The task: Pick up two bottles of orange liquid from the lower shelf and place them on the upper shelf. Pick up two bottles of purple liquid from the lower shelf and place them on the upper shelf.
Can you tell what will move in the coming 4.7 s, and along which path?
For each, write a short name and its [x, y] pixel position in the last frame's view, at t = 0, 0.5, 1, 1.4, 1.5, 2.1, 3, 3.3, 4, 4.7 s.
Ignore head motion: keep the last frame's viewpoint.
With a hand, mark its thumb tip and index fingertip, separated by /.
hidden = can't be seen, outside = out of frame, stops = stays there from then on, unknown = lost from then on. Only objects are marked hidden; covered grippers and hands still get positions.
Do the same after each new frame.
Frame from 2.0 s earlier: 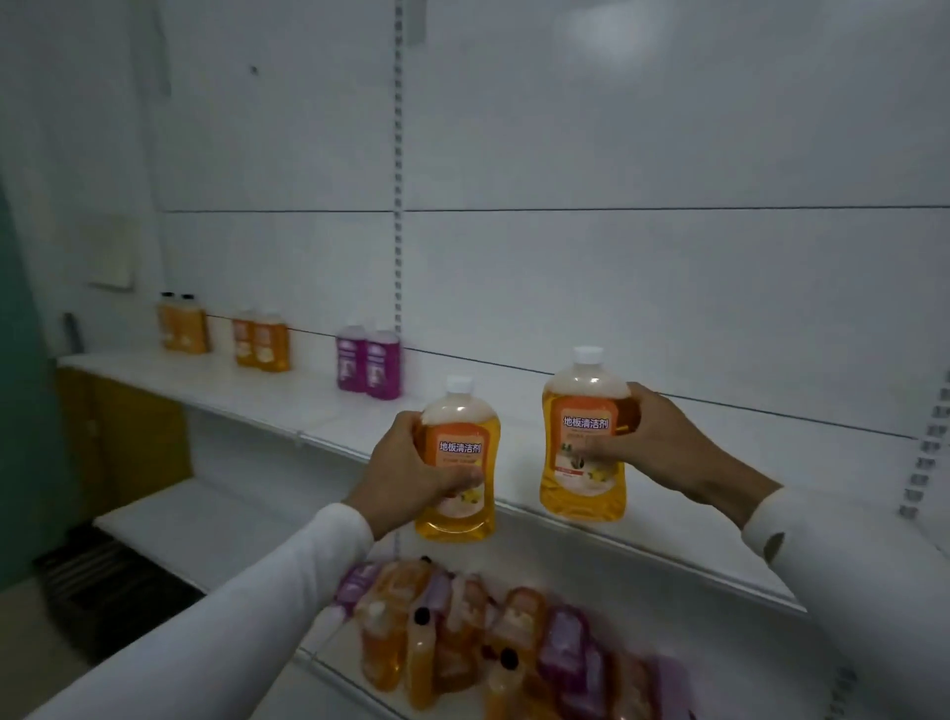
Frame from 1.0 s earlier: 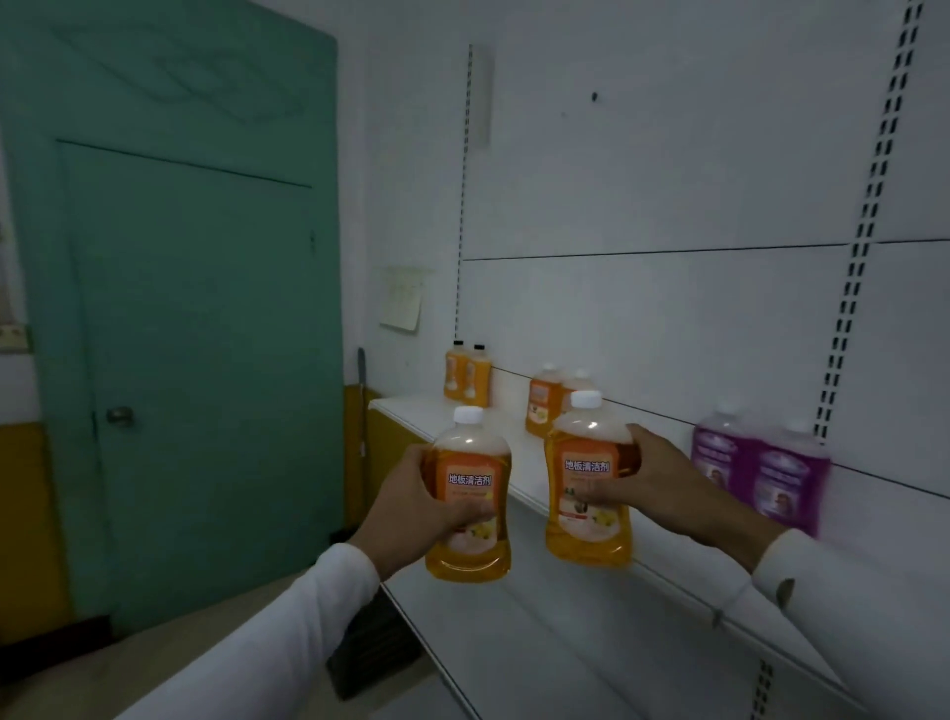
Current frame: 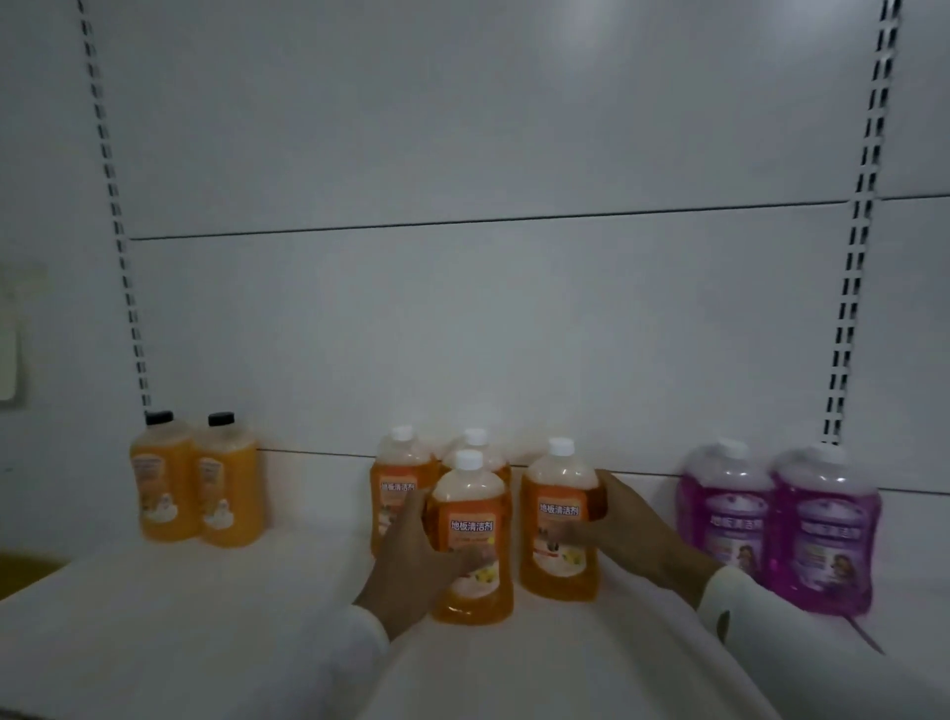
orange liquid bottle with white cap: [471, 542] [474, 527] [469, 526] [465, 519] stops
orange liquid bottle with white cap: [560, 524] [554, 510] [552, 509] stops
left hand: [498, 552]/[458, 492] [489, 540]/[455, 481] [475, 561]/[453, 502] [585, 685]/[567, 577] outside/[658, 636] unknown
right hand: [546, 536]/[556, 487] [539, 527]/[559, 481] [551, 535]/[584, 480] [649, 624]/[674, 561] [742, 714]/[770, 629] unknown

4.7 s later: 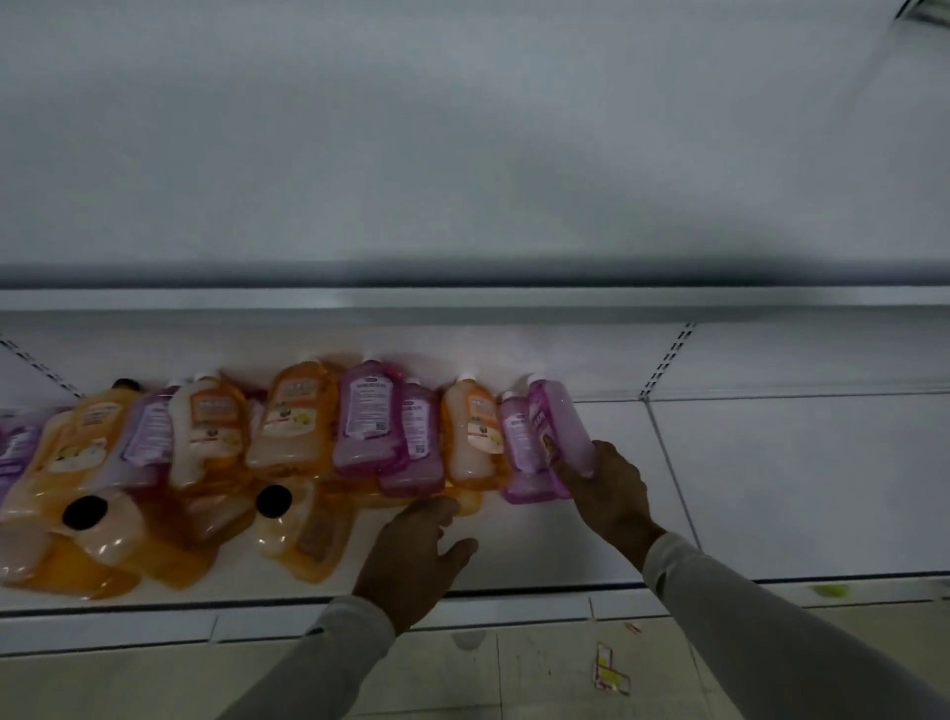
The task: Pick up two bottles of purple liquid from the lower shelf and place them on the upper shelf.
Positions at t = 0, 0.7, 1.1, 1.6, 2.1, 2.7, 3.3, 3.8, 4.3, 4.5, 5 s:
purple liquid bottle with white cap: [521, 450] [579, 478] [603, 505] [628, 490] [643, 520] [632, 548] outside hidden hidden hidden hidden
purple liquid bottle with white cap: [560, 428] [658, 473] [680, 495] [694, 507] [696, 510] [723, 540] outside hidden hidden hidden hidden
left hand: [478, 536]/[465, 501] [596, 530]/[578, 499] [629, 530]/[596, 529] [645, 526]/[614, 513] [679, 514]/[636, 512] [675, 564]/[612, 508] unknown
right hand: [554, 456]/[579, 457] [681, 496]/[678, 494] [704, 530]/[699, 528] [720, 540]/[718, 543] [693, 494]/[698, 500] [736, 560]/[743, 501] unknown

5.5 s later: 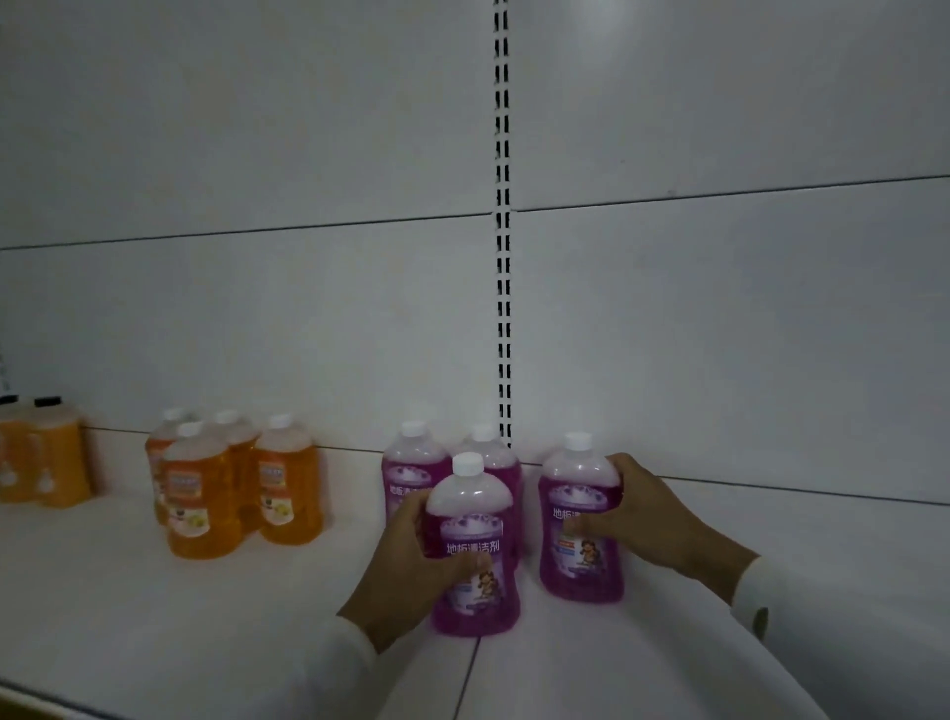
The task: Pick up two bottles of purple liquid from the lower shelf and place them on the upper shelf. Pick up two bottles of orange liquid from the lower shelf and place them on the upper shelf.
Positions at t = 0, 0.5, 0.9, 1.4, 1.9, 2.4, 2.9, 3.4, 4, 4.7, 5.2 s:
purple liquid bottle with white cap: [472, 549] [479, 525] stops
purple liquid bottle with white cap: [580, 521] [569, 512] [567, 510] stops
left hand: [486, 563]/[460, 504] [482, 544]/[461, 484] [463, 552]/[446, 495] outside/[608, 622] unknown
right hand: [567, 534]/[587, 478] [551, 526]/[577, 473] [559, 515]/[599, 459] [737, 688]/[772, 578] unknown

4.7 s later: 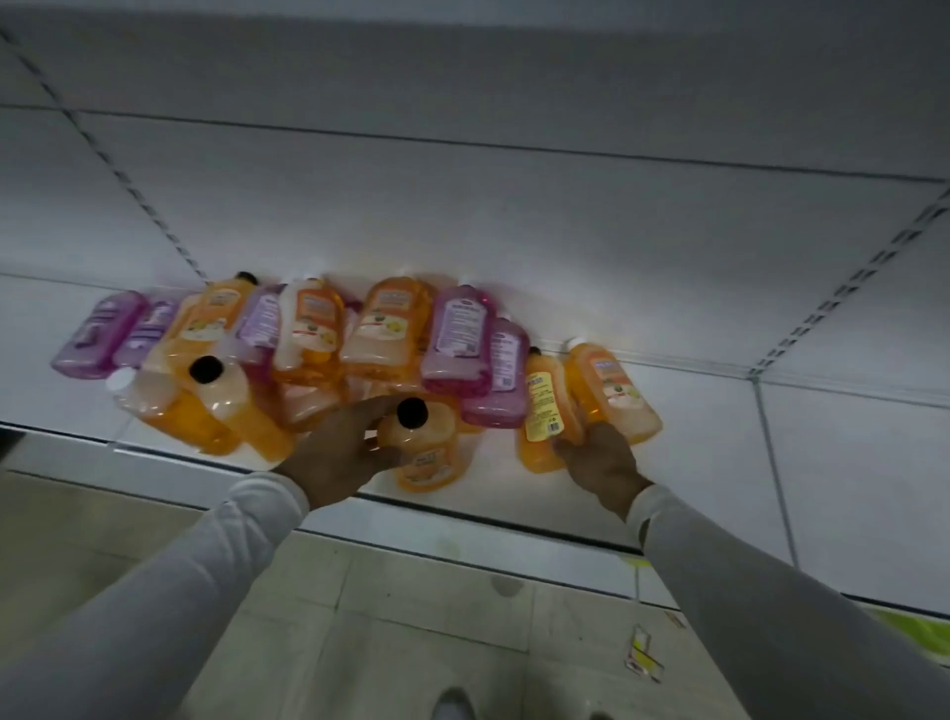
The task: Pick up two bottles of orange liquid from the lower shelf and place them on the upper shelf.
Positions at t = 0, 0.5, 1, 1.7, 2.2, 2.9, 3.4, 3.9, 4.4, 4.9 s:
orange liquid bottle with black cap: [423, 442] [512, 458] [516, 457] [515, 456] [537, 454] hidden hidden hidden hidden outside
orange liquid bottle with black cap: [545, 413] [633, 453] [635, 472] [633, 477] [685, 469] hidden hidden hidden outside outside
left hand: [411, 454]/[418, 406] [511, 467]/[514, 412] [528, 470]/[523, 412] [527, 468]/[522, 415] [555, 465]/[554, 397] unknown
right hand: [550, 437]/[569, 436] [619, 502]/[639, 476] [622, 442]/[633, 443] [615, 456]/[623, 440] [667, 481]/[695, 415] unknown

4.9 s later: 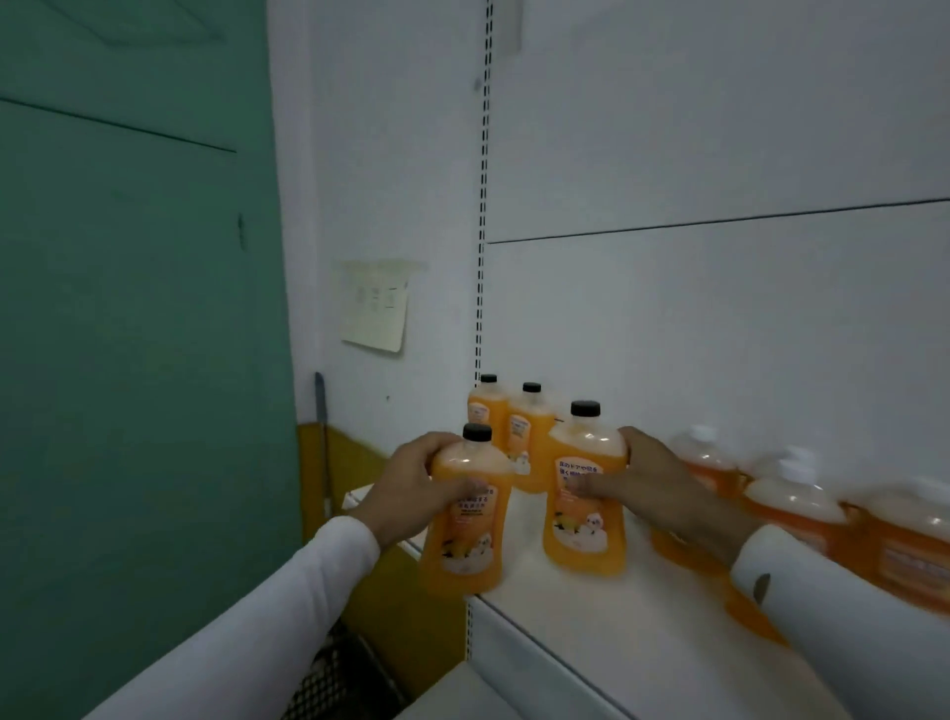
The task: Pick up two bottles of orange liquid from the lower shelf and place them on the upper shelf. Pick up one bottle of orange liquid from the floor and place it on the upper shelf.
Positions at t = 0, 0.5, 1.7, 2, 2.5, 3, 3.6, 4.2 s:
orange liquid bottle with black cap: [468, 514] [495, 458] [481, 440] [481, 440] hidden hidden hidden hidden
orange liquid bottle with black cap: [585, 491] [573, 464] [529, 440] [529, 440] hidden hidden hidden hidden
left hand: [484, 479]/[473, 441] [504, 435]/[503, 411] [471, 451]/[460, 445] [557, 536]/[580, 496] unknown
right hand: [564, 485]/[584, 455] [560, 459]/[578, 440] [552, 447]/[596, 424] [626, 517]/[679, 496] unknown

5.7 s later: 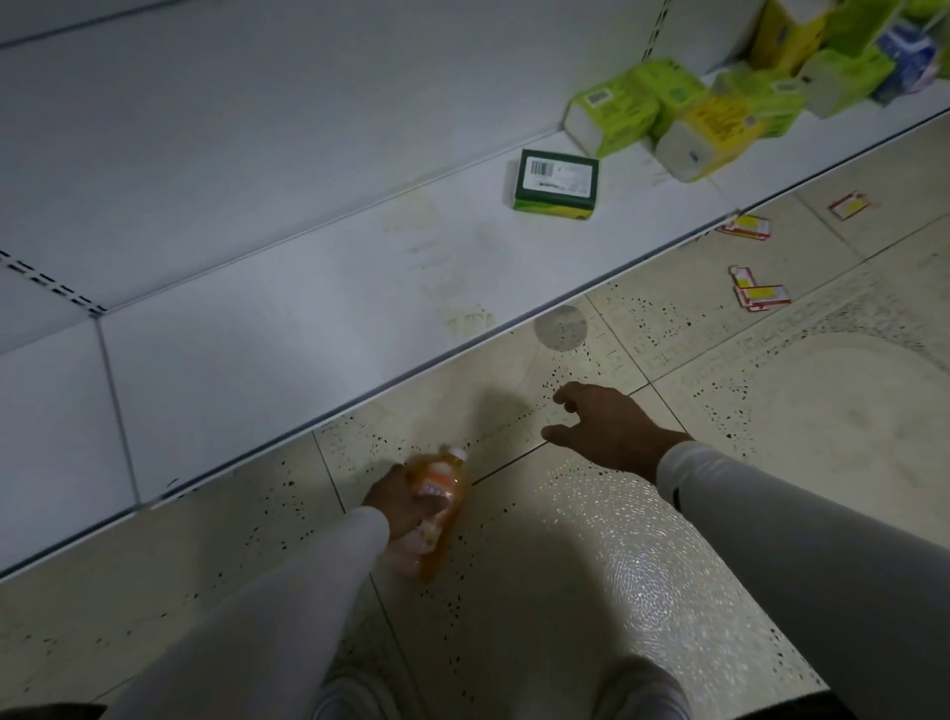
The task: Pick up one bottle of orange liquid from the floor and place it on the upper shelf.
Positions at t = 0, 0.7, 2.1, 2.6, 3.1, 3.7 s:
orange liquid bottle with white cap: [430, 509] [474, 428] hidden hidden hidden hidden
left hand: [452, 496]/[429, 478] [511, 442]/[462, 374] unknown
right hand: [540, 429]/[554, 394] [671, 293]/[682, 244] unknown

